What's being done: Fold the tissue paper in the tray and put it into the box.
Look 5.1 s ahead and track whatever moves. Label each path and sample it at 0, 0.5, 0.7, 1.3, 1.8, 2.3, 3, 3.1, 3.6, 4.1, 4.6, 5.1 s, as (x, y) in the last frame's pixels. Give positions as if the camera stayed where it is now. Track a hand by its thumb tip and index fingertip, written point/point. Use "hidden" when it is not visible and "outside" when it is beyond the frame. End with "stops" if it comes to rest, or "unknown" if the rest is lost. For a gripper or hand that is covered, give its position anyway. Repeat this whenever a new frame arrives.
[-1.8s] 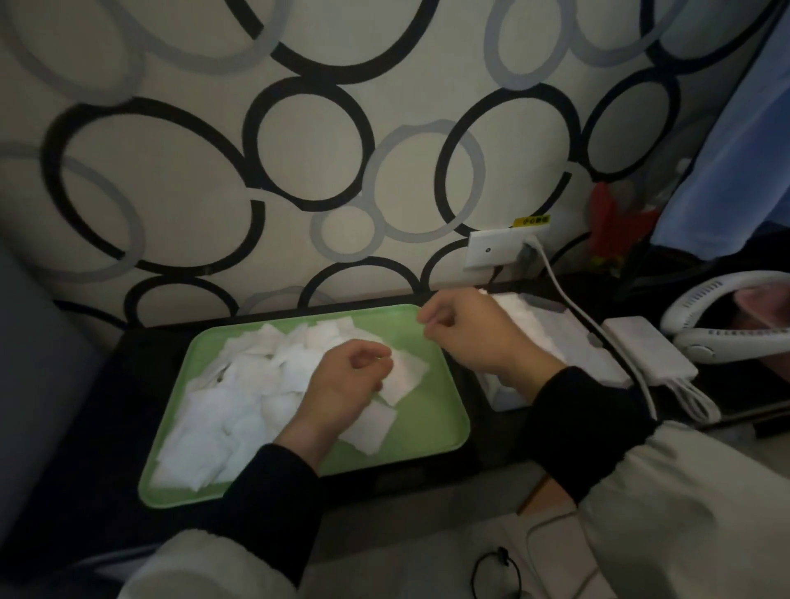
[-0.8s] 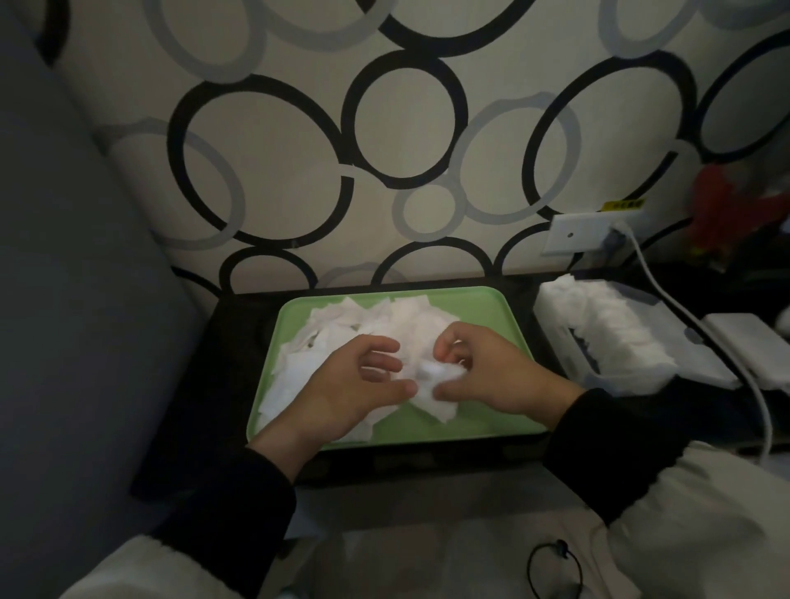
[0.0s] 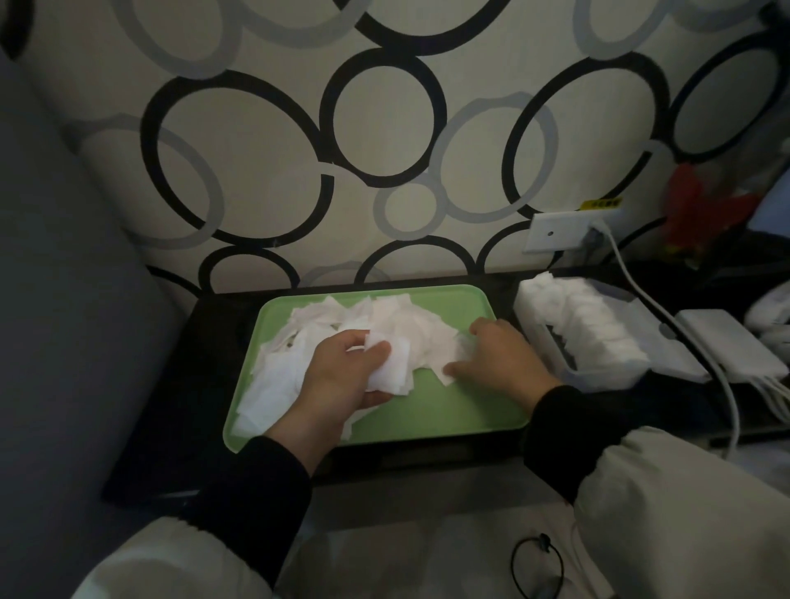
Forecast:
white tissue pad stack: (390, 364) (392, 368) (391, 368) (413, 385) (421, 379) (422, 369) (407, 365) (403, 366) (423, 363) (424, 361) (394, 346) (431, 357)
white tissue pad: (449, 354) (455, 351) (463, 346) (445, 348) (442, 342) (460, 312) (448, 348) (434, 369) (427, 361) (426, 361) (439, 361) (434, 357)
left hand: (385, 339)/(384, 336) (392, 344)/(391, 339) (391, 346)/(389, 341) (408, 355)/(428, 357) (409, 346)/(427, 346) (418, 369)/(424, 356) (399, 350)/(405, 352) (407, 353)/(412, 355) (413, 344)/(426, 340) (410, 324)/(423, 331) (387, 324)/(382, 324) (426, 331)/(431, 335)
right hand: (444, 372)/(474, 337) (456, 366)/(467, 354) (462, 357)/(466, 351) (452, 348)/(437, 345) (447, 349)/(438, 341) (464, 310)/(454, 318) (447, 347)/(418, 338) (433, 363)/(407, 355) (428, 359)/(416, 350) (420, 361)/(438, 355) (439, 349)/(441, 353) (431, 341)/(437, 349)

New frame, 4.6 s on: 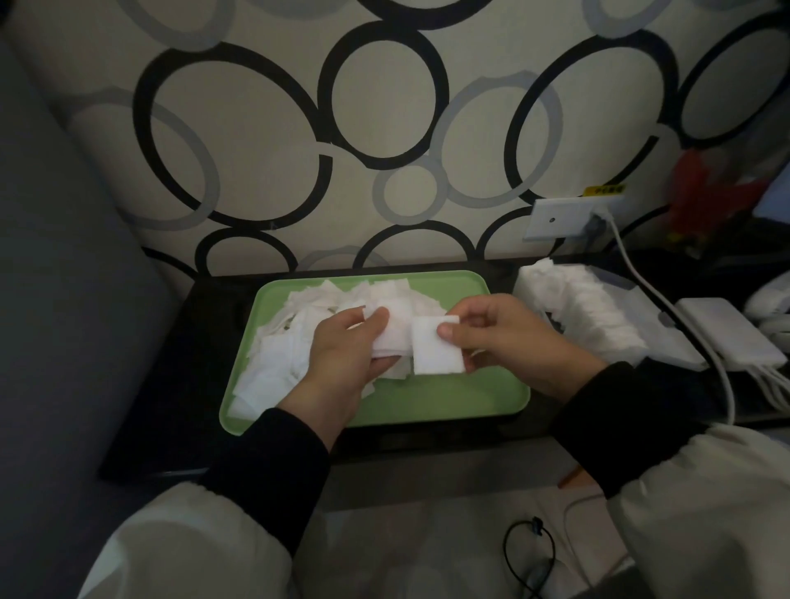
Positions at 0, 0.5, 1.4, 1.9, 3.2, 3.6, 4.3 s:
white tissue pad stack: (391, 330) (428, 341) (535, 293) (552, 292) (542, 285) stops
white tissue pad stack: hidden hidden hidden hidden (367, 321) (351, 326) (377, 331)
left hand: (384, 308)/(380, 308) (424, 315)/(429, 319) (509, 326)/(500, 312) (552, 331)/(563, 317) (328, 313)/(341, 305) (312, 308)/(323, 308) (371, 319)/(364, 295)
right hand: (437, 332)/(438, 336) (428, 325)/(435, 333) (549, 290)/(538, 280) (557, 286)/(553, 276) (400, 306)/(402, 305) (381, 319)/(387, 316) (384, 321)/(392, 297)

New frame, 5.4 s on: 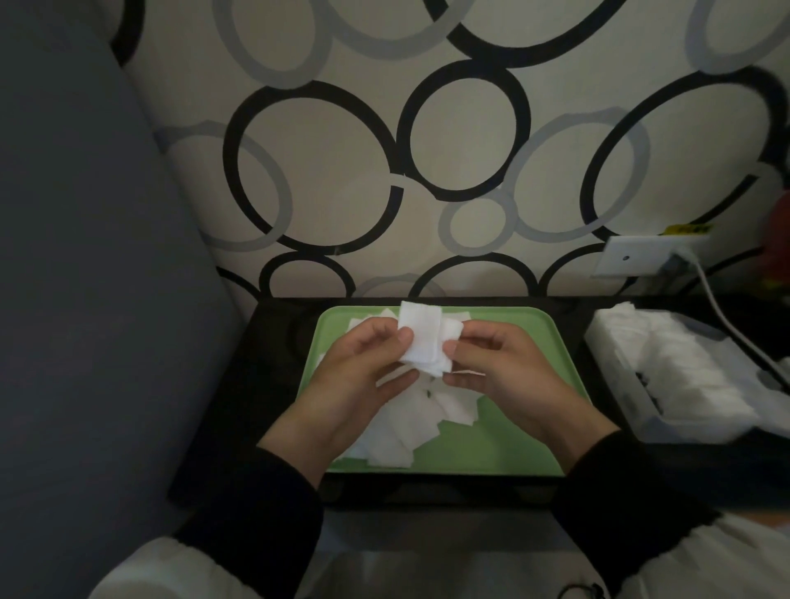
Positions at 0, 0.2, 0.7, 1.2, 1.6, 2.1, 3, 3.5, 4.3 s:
white tissue pad stack: (426, 337) (427, 335) (426, 343) (416, 348) (354, 339) (359, 344) (439, 358) (411, 364) (341, 340)
white tissue pad: hidden hidden hidden hidden (442, 337) (435, 317) (451, 352) (411, 361) hidden
left hand: (410, 335)/(413, 334) (410, 334)/(425, 327) (416, 338)/(419, 342) (414, 341)/(405, 324) (352, 328)/(341, 323) (357, 331)/(354, 324) (434, 336)/(452, 336) (418, 351)/(419, 344) (336, 327)/(338, 320)
right hand: (444, 350)/(435, 342) (437, 351)/(429, 340) (437, 347)/(424, 335) (421, 346)/(425, 344) (427, 313)/(443, 324) (445, 311)/(444, 311) (456, 355)/(460, 345) (415, 362)/(435, 368) (416, 345)/(409, 333)

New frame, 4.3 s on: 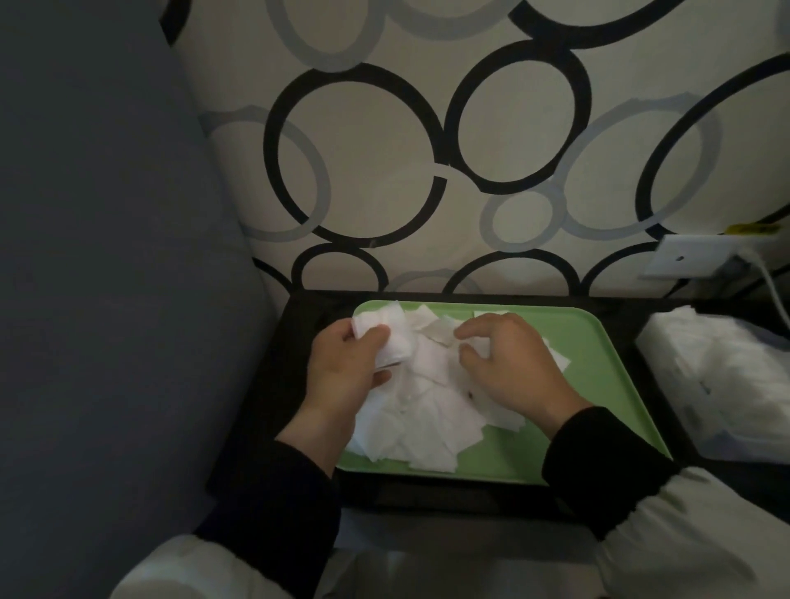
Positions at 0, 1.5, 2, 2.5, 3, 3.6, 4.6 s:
white tissue pad stack: (384, 336) (486, 377) (407, 344) (373, 357) (395, 364) (466, 371) (513, 402)
white tissue pad: (472, 358) (491, 377) hidden hidden hidden hidden hidden
white tissue pad: hidden hidden hidden (454, 381) (471, 336) (484, 368) (515, 403)
left hand: (379, 322)/(379, 315) (477, 356)/(486, 354) (402, 327)/(404, 325) (367, 339)/(368, 336) (390, 344)/(389, 340) (462, 342)/(475, 341) (505, 389)/(510, 377)
right hand: (461, 344)/(452, 332) (489, 368)/(502, 339) (483, 345)/(485, 343) (432, 388)/(443, 358) (480, 329)/(475, 328) (487, 366)/(489, 354) (497, 409)/(497, 361)

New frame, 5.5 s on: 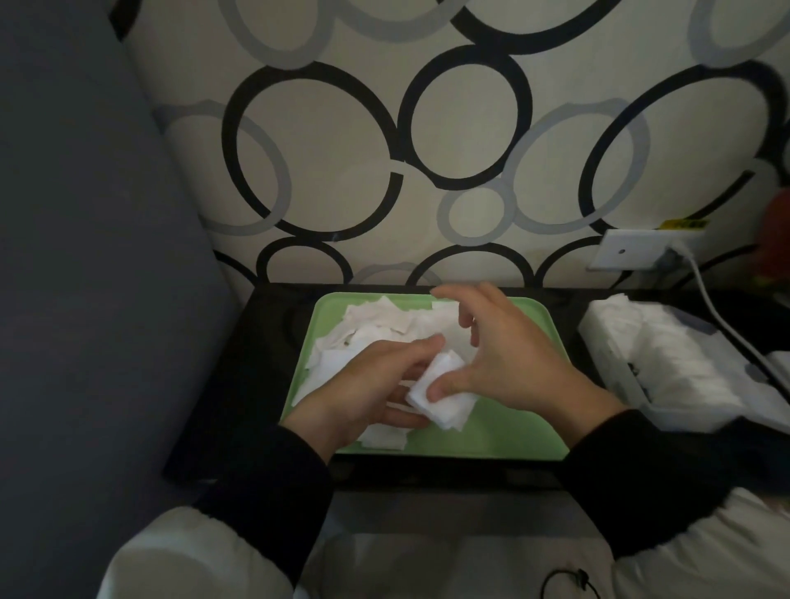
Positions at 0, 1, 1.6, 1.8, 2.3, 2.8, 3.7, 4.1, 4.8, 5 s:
white tissue pad stack: (444, 389) (306, 336) (306, 345) (313, 345) (327, 347) (337, 344) (403, 343) (436, 349) (469, 353) (473, 349)
white tissue pad: hidden (369, 354) (369, 354) (376, 353) (395, 349) (390, 312) (473, 330) (477, 330) (471, 338) (474, 331)
left hand: (441, 342)/(455, 366) (306, 323)/(307, 319) (303, 332)/(302, 323) (311, 331)/(309, 323) (327, 332)/(324, 324) (333, 329)/(330, 321) (401, 327)/(393, 320) (439, 334)/(432, 324) (455, 345)/(475, 335) (461, 344)/(476, 331)
right hand: (425, 400)/(427, 288) (398, 335)/(389, 335) (368, 359)/(376, 339) (394, 353)/(392, 338) (385, 342)/(415, 335) (408, 312)/(410, 318) (493, 329)/(503, 331) (489, 322)/(485, 313) (478, 326)/(481, 319) (482, 321)/(486, 315)

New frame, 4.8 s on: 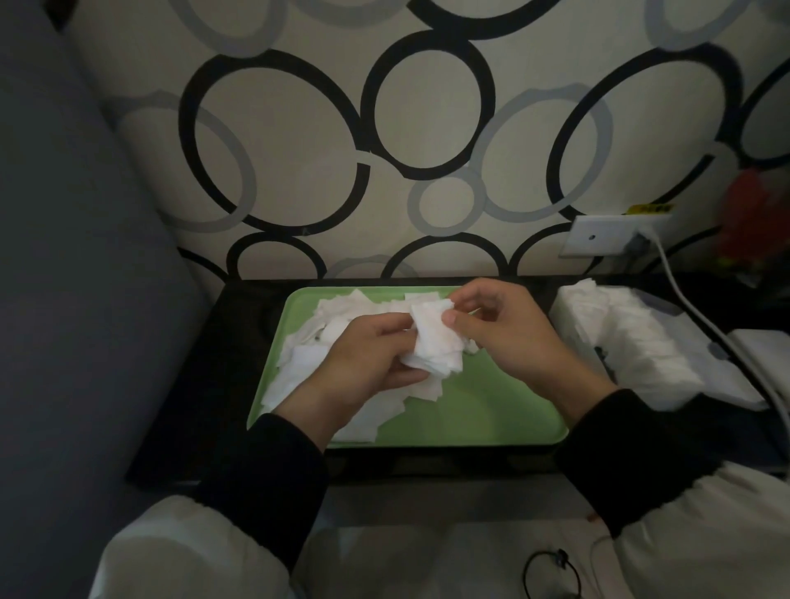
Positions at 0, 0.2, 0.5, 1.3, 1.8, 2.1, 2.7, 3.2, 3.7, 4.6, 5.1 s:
white tissue pad stack: (433, 342) (437, 338) (432, 338) (449, 319) (493, 328) (556, 344) (607, 315) (583, 318) (594, 327) stops
white tissue pad: (436, 327) (438, 320) (450, 298) (454, 309) hidden hidden hidden hidden hidden hidden hidden
white tissue pad: hidden hidden hidden hidden hidden hidden hidden hidden hidden (350, 366) (344, 350)
left hand: (420, 335)/(439, 324) (425, 333)/(441, 320) (418, 343)/(429, 315) (434, 334)/(444, 303) (493, 313)/(497, 308) (565, 357)/(562, 318) (598, 359)/(609, 349) (608, 373)/(602, 348) (538, 342)/(543, 331) (339, 389)/(347, 365) (353, 348)/(347, 350)
right hand: (443, 315)/(446, 308) (447, 310)/(450, 304) (465, 290)/(470, 289) (465, 302)/(472, 300) (504, 321)/(521, 307) (546, 347)/(543, 312) (622, 322)/(619, 299) (591, 328)/(575, 304) (605, 303)/(583, 290) (369, 393)/(387, 367) (402, 335)/(392, 343)

